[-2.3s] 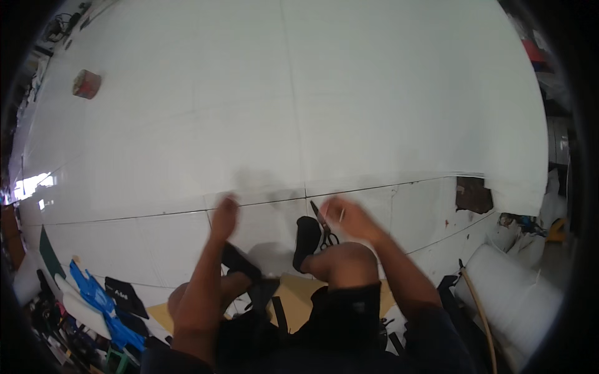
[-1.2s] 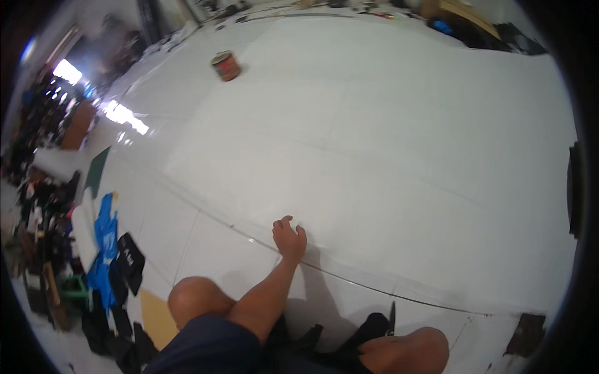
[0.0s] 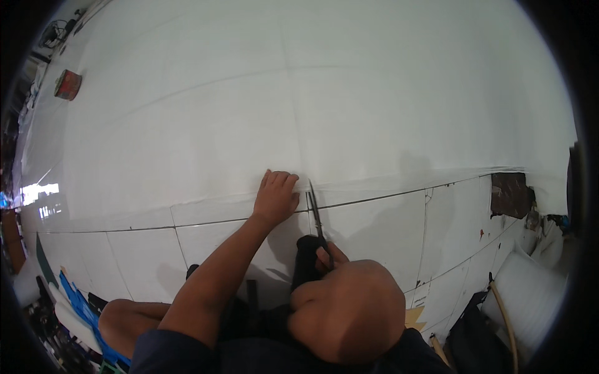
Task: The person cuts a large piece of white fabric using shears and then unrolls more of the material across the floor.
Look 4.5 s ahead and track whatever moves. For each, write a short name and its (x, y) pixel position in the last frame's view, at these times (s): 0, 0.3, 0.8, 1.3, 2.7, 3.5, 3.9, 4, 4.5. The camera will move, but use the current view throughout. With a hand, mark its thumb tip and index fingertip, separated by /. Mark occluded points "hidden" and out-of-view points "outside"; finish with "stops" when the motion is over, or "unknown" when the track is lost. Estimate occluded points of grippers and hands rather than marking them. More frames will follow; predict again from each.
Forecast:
black shears: (318, 224) (311, 213) (309, 210) (309, 193) (303, 150) (292, 105) (290, 87) (288, 73) (285, 45)
left hand: (295, 194)/(296, 182) (296, 192)/(298, 182) (298, 191)/(298, 186) (296, 192)/(298, 188) (304, 214)/(299, 193) (306, 215)/(309, 189) (306, 217)/(308, 192) stops
right hand: (314, 250)/(313, 245) (308, 242)/(310, 243) (303, 236)/(309, 245) (303, 217)/(307, 227) (295, 168)/(301, 185) (285, 119)/(294, 138) (284, 98)/(292, 121) (282, 84)/(290, 110) (279, 59)/(287, 81)

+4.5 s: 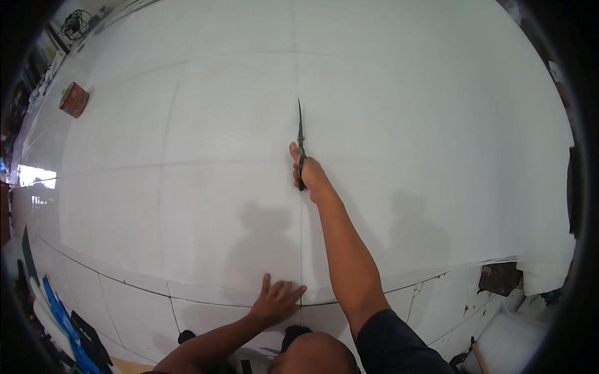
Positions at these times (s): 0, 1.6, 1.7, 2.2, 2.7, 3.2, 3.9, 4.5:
black shears: (301, 142) (300, 101) (302, 104) (298, 96) (296, 78) (296, 55) (297, 40) (295, 29)
left hand: (297, 308)/(304, 289) (280, 135)/(264, 115) (280, 137)/(264, 116) (278, 156)/(262, 135) (278, 162)/(261, 140) (279, 165)/(262, 144) stops
right hand: (292, 148)/(297, 172) (290, 103)/(295, 123) (290, 105)/(295, 125) (290, 103)/(293, 124) (287, 86)/(293, 102) (290, 59)/(294, 77) (290, 41)/(296, 57) (288, 29)/(293, 44)

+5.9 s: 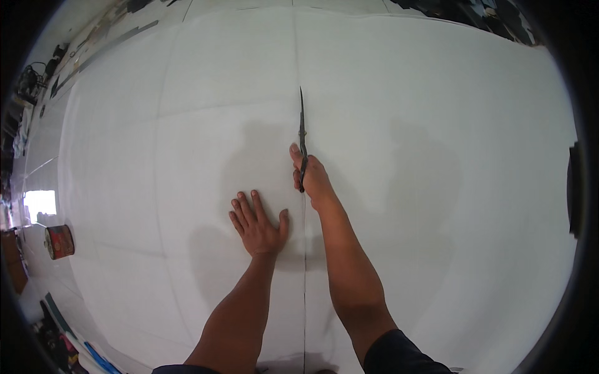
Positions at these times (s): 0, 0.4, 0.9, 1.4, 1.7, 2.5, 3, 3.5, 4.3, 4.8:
black shears: (303, 137) (305, 99) (305, 54) (297, 30) (299, 15) (285, 2) (333, 38) (376, 299) outside outside
left hand: (282, 212)/(251, 192) (285, 212)/(253, 192) (288, 211)/(256, 191) (287, 214)/(255, 194) (289, 215)/(257, 196) (291, 221)/(258, 202) (287, 219)/(256, 199) (287, 202)/(257, 182) (192, 370)/(189, 365) outside
right hand: (293, 148)/(299, 169) (296, 116)/(301, 140) (299, 77)/(303, 102) (295, 54)/(301, 77) (292, 38)/(299, 57) (290, 16)/(297, 33) (346, 85)/(342, 96) (353, 305)/(376, 299) outside/(363, 373) outside

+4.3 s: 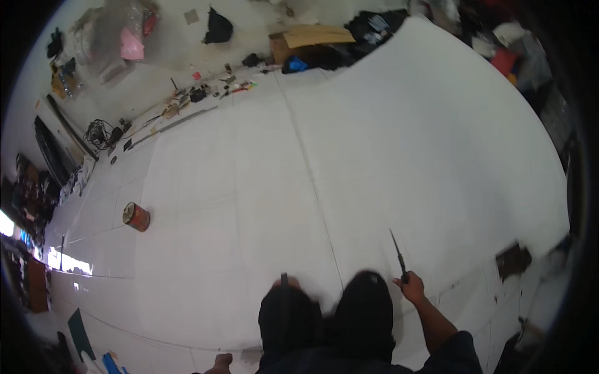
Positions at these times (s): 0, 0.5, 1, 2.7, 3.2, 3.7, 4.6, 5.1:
black shears: (401, 260) (406, 349) (419, 337) hidden (393, 355) (393, 355) hidden hidden
large white fabric sheet: (426, 159) (426, 159) (426, 159) (418, 57) outside hidden (37, 71) hidden
left hand: (236, 352)/(234, 349) (237, 349)/(234, 347) (286, 324)/(277, 311) (265, 343)/(255, 334) unknown
right hand: (395, 282)/(406, 282) (388, 351)/(392, 352) (386, 314)/(390, 304) (469, 83)/(467, 96) outside unknown

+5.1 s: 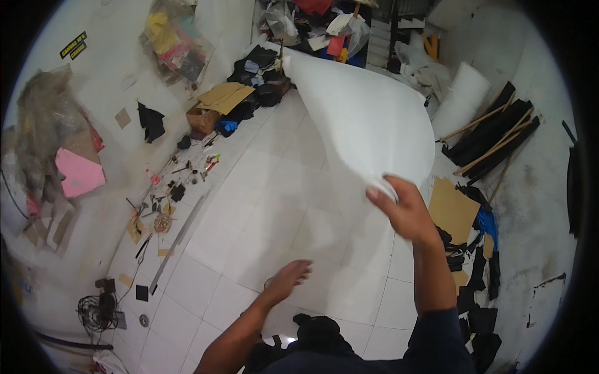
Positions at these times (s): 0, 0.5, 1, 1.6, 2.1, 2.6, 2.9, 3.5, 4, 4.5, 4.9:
large white fabric sheet: (370, 122) (332, 199) (314, 201) (295, 214) (283, 217) (298, 203) (316, 186) (292, 203) (282, 236) (297, 241) (304, 242)
left hand: (299, 265)/(306, 265) (349, 255)/(385, 271) (260, 219)/(276, 211) (132, 210)/(128, 196) (143, 292)/(140, 286) (170, 212)/(165, 204) (180, 151)/(176, 145) (136, 134)/(137, 122) (214, 247)/(211, 240) (224, 261)/(220, 255) (233, 267)/(231, 262)

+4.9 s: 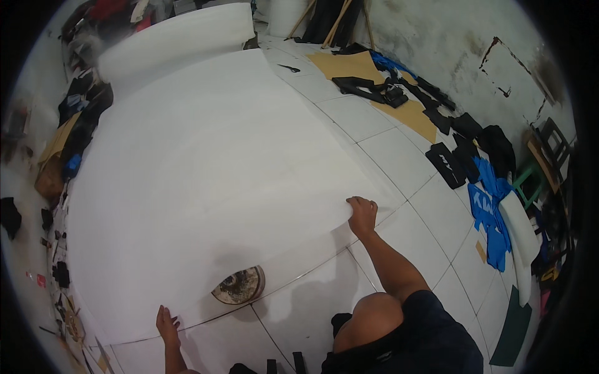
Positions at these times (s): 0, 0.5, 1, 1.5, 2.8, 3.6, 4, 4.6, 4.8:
large white fabric sheet: (211, 173) (220, 182) (187, 205) (174, 204) (226, 203) (261, 187) (262, 164) (264, 191) (261, 186)
red tin can: (239, 285) (239, 285) (239, 285) (239, 289) (273, 320) stops
left hand: (165, 309)/(161, 306) (165, 304)/(164, 299) (166, 309)/(158, 313) (177, 299)/(186, 302) (166, 314)/(164, 309) (119, 267)/(124, 267) (78, 226)/(83, 223) (165, 318)/(170, 318) (169, 320)/(173, 321)
right hand: (356, 209)/(349, 199) (367, 205)/(363, 194) (362, 224)/(364, 213) (256, 287)/(257, 267) (307, 278)/(317, 273) (362, 219)/(367, 232) (365, 164)/(370, 171) (378, 207)/(378, 216) (376, 215)/(376, 223)

